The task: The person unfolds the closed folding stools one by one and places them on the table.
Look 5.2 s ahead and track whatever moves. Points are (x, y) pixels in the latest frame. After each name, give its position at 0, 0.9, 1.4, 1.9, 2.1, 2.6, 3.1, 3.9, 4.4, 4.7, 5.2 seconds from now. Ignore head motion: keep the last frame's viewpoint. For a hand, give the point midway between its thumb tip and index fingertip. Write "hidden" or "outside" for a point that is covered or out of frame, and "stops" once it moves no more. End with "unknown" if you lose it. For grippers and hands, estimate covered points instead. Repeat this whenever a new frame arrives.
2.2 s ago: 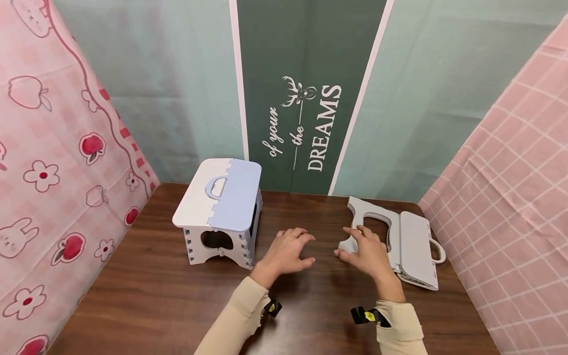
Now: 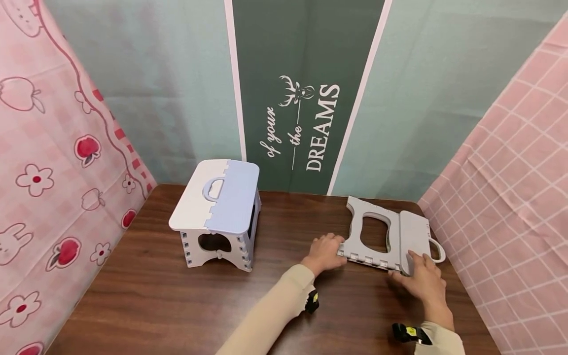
grey folding stool: (391, 238) (391, 239) (392, 239) (391, 239) (390, 239) (388, 241) (386, 242) (383, 243) stops
left hand: (352, 252) (354, 253) (352, 257) (352, 257) (351, 258) (349, 260) (347, 262) (344, 264) stops
right hand: (409, 264) (429, 276) (429, 277) (429, 277) (430, 278) (427, 280) (425, 280) (422, 282) (419, 284) (422, 282) (425, 280)

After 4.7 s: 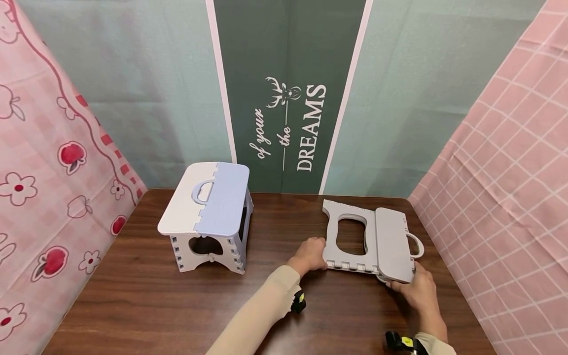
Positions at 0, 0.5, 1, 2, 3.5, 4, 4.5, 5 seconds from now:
grey folding stool: (369, 240) (370, 239) (371, 238) (370, 234) (363, 222) (358, 219) (352, 215) (346, 212)
right hand: (413, 278) (415, 275) (416, 273) (416, 267) (404, 247) (398, 241) (390, 233) (378, 227)

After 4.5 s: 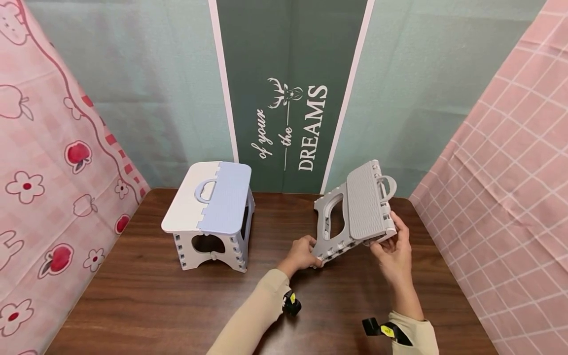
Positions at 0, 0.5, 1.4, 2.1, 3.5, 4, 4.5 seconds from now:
grey folding stool: (353, 214) (347, 211) (334, 208) (326, 207) stops
right hand: (390, 231) (378, 225) (358, 218) (344, 215) (343, 215) (345, 221) (340, 236)

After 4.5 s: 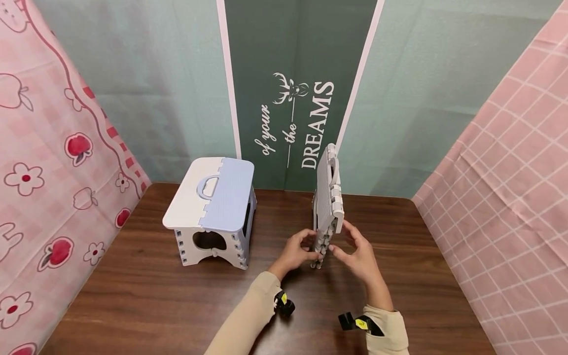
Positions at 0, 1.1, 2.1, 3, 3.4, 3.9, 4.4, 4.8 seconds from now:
left hand: (326, 249) (325, 249) (325, 248) (322, 249) (322, 249) (320, 249) (317, 249) (314, 248)
right hand: (343, 236) (332, 247) (332, 247) (339, 250) (343, 250) (347, 252) (349, 252) (352, 252)

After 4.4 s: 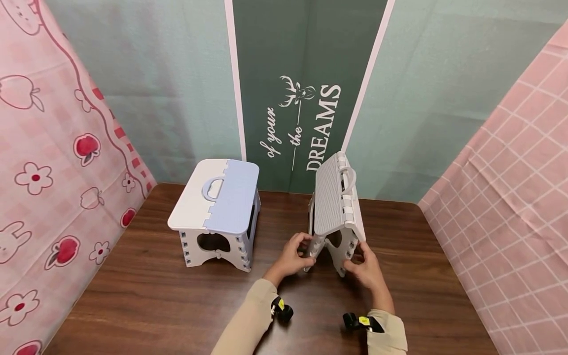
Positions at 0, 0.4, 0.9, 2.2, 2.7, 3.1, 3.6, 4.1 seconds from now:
right hand: (354, 256) (357, 257) (360, 258) (364, 260) (365, 260) (366, 260) (364, 260) (373, 250)

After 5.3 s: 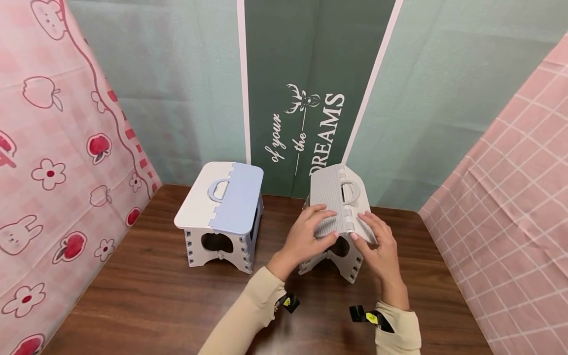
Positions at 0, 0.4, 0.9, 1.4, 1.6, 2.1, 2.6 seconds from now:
right hand: (364, 228) (360, 228) (360, 229) (358, 232) (358, 233) stops

